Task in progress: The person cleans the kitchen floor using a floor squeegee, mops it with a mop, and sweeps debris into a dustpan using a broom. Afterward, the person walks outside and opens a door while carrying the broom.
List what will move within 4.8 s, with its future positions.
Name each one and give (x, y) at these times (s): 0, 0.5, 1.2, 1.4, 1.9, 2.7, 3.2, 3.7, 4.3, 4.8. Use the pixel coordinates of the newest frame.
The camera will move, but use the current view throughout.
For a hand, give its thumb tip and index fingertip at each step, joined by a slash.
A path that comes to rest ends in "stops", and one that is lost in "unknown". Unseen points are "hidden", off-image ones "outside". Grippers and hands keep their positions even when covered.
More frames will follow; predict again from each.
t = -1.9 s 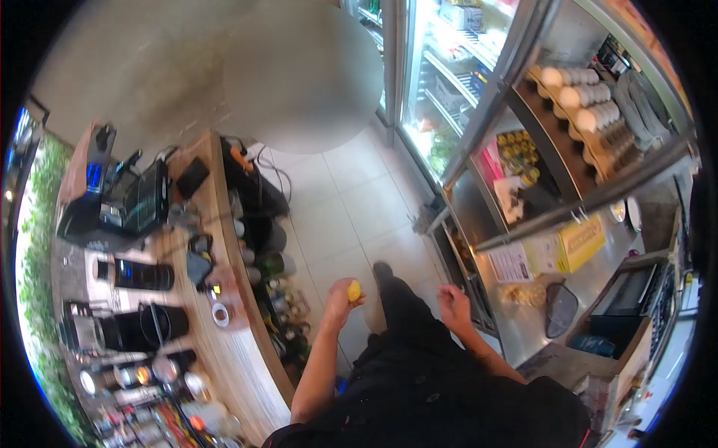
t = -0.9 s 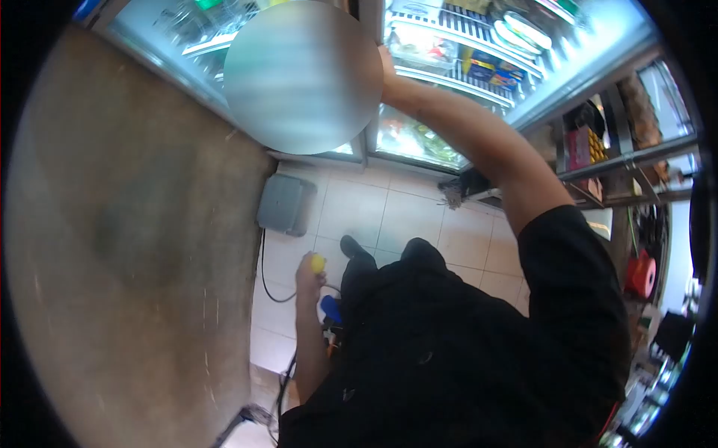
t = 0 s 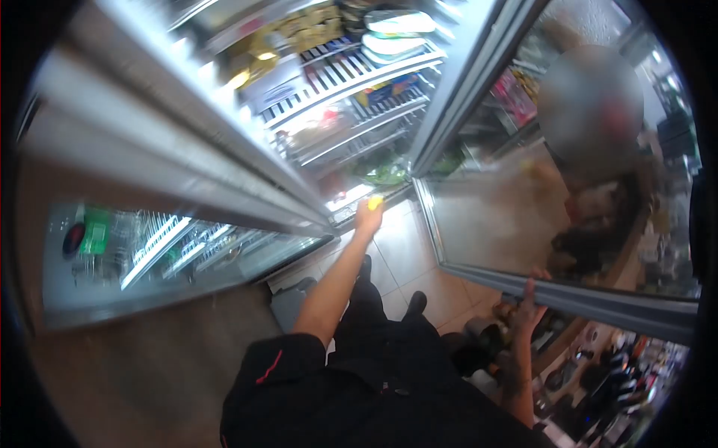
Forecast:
glass refrigerator door: (544, 174) (497, 198) (578, 215) (540, 221) (378, 82) (469, 167) stops
string mop with gray handle: (434, 177) (434, 177) (434, 177) (434, 177) (434, 177) (420, 166) (401, 183) (401, 164) (410, 161) (446, 195)
left hand: (381, 204)/(372, 203) (364, 154)/(357, 152) (384, 292)/(378, 280) (407, 320)/(401, 290) (349, 232)/(331, 234) (466, 145)/(460, 139) (419, 113)/(415, 108) (432, 93)/(429, 88) (432, 123)/(428, 117) (524, 195)/(518, 195)
right hand: (528, 282)/(543, 270) (559, 272)/(561, 269) (515, 288)/(522, 284) (449, 318)/(473, 303) (473, 295)/(475, 278) (544, 274)/(542, 278) (514, 291)/(512, 294) (482, 314)/(479, 318) (495, 311)/(491, 312) (577, 264)/(573, 263)

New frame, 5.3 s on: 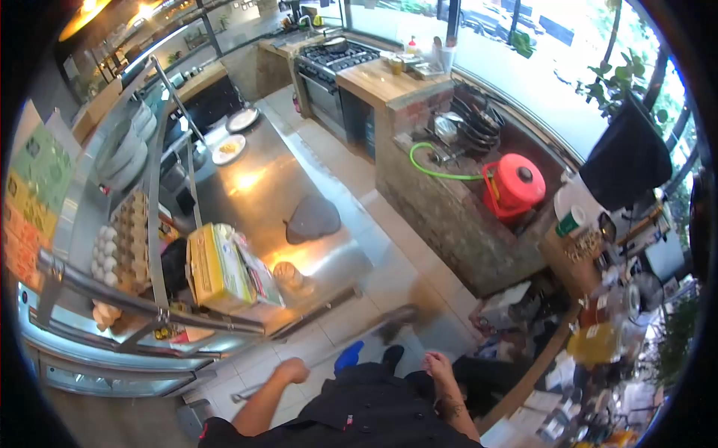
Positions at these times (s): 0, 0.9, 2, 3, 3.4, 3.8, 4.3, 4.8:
string mop with gray handle: (314, 364) (332, 129) (267, 72) (249, 48) (255, 57) (245, 39) stops
left hand: (309, 374)/(299, 374) (334, 164)/(331, 171) (275, 90)/(274, 93) (254, 107)/(256, 111) (225, 107)/(226, 107) (236, 67)/(237, 69) (231, 62)/(227, 67) (234, 66)/(233, 68)
right hand: (428, 356)/(426, 355) (373, 156)/(372, 163) (281, 84)/(280, 84) (262, 46)/(263, 47) (263, 57)/(264, 58) (254, 36)/(252, 35) (250, 39)/(251, 40) (247, 29)/(247, 32)

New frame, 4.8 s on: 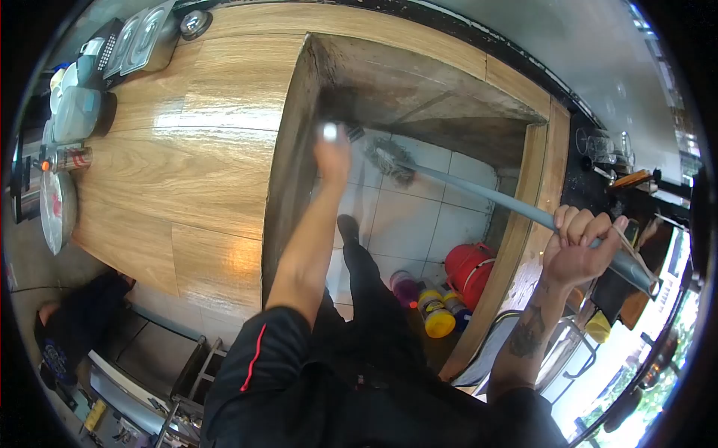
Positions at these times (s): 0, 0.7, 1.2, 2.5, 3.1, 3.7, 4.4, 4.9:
string mop with gray handle: (494, 196) (377, 146) (367, 112) (381, 184) (397, 124) (409, 129) (367, 108) (361, 121)
sponge floor squeegee: (337, 134) (315, 236) (316, 241) (311, 284) (306, 278) (308, 270) (305, 279) (305, 279)
left hand: (341, 128)/(332, 128) (300, 266)/(295, 264) (301, 271)/(295, 268) (286, 323)/(282, 321) (280, 332)/(277, 329) (282, 335)/(275, 330) (278, 325)/(275, 322) (279, 325)/(273, 320)
right hand: (621, 222)/(592, 241) (372, 129)/(371, 133) (362, 86)/(361, 93) (371, 200)/(362, 198) (419, 78)/(401, 87) (425, 89)/(435, 94) (320, 73)/(332, 76) (352, 126)/(371, 102)

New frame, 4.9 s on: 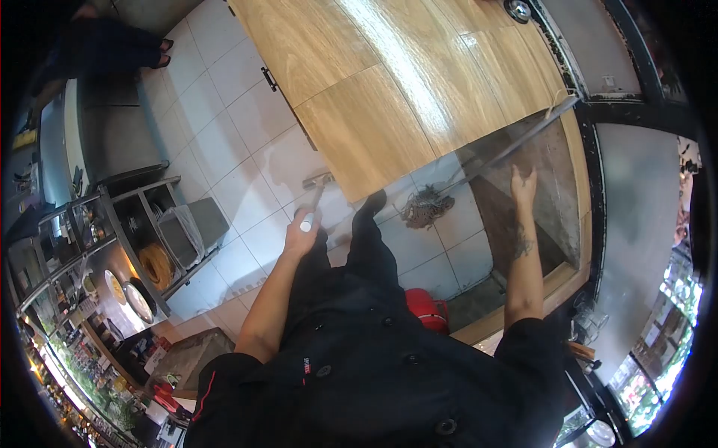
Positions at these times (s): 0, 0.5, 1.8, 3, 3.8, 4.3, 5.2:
sponge floor squeegee: (314, 203) (325, 225) (299, 216) (207, 132) (204, 156) (165, 180) (203, 203)
left hand: (320, 219)/(313, 210) (314, 251)/(318, 232) (215, 232)/(216, 228) (173, 188)/(173, 187) (206, 223)/(209, 224) (225, 267)/(226, 267) (246, 283)/(247, 282)
right hand: (517, 165)/(533, 166) (330, 252)/(331, 260) (312, 250)/(320, 236) (213, 149)/(215, 140) (215, 158)/(216, 148) (176, 183)/(176, 176) (219, 212)/(220, 203)

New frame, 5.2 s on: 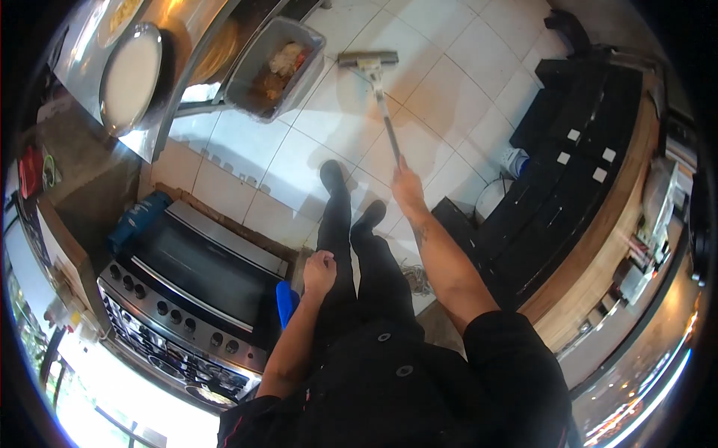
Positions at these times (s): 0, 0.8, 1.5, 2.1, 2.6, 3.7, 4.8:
sponge floor squeegee: (388, 125) (436, 136) (464, 111) (481, 73) (471, 13) (436, 97) (374, 331)
left hand: (331, 259)/(331, 256) (412, 170)/(412, 167) (441, 79)/(440, 79) (481, 70)/(476, 73) (484, 81)/(477, 84) (387, 70)/(378, 69) (420, 327)/(425, 320)
right hand: (397, 169)/(403, 157) (472, 159)/(471, 159) (513, 99)/(514, 101) (525, 54)/(529, 56) outside/(519, 4) (495, 122)/(491, 122) (399, 382)/(401, 382)

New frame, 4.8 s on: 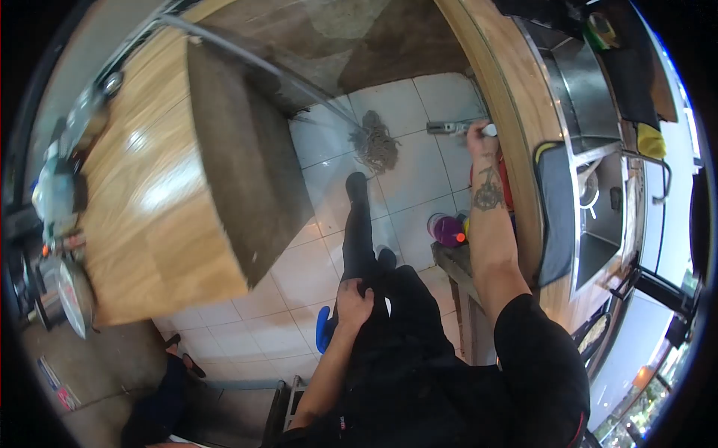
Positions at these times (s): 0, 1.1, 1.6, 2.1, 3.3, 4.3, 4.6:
string mop with gray handle: (286, 76) (286, 76) (372, 23) (485, 388) (264, 437) (152, 360) (147, 360)
sponge floor squeegee: (462, 129) (460, 80) (460, 80) (460, 80) hidden hidden hidden
left hand: (368, 290)/(360, 281) (300, 90)/(275, 96) (392, 57)/(387, 53) (365, 215)/(352, 204) (254, 363)/(267, 359) (135, 372)/(134, 372) (162, 345)/(156, 343)
right hand: (490, 121)/(487, 122) (432, 54)/(434, 54) outside unknown

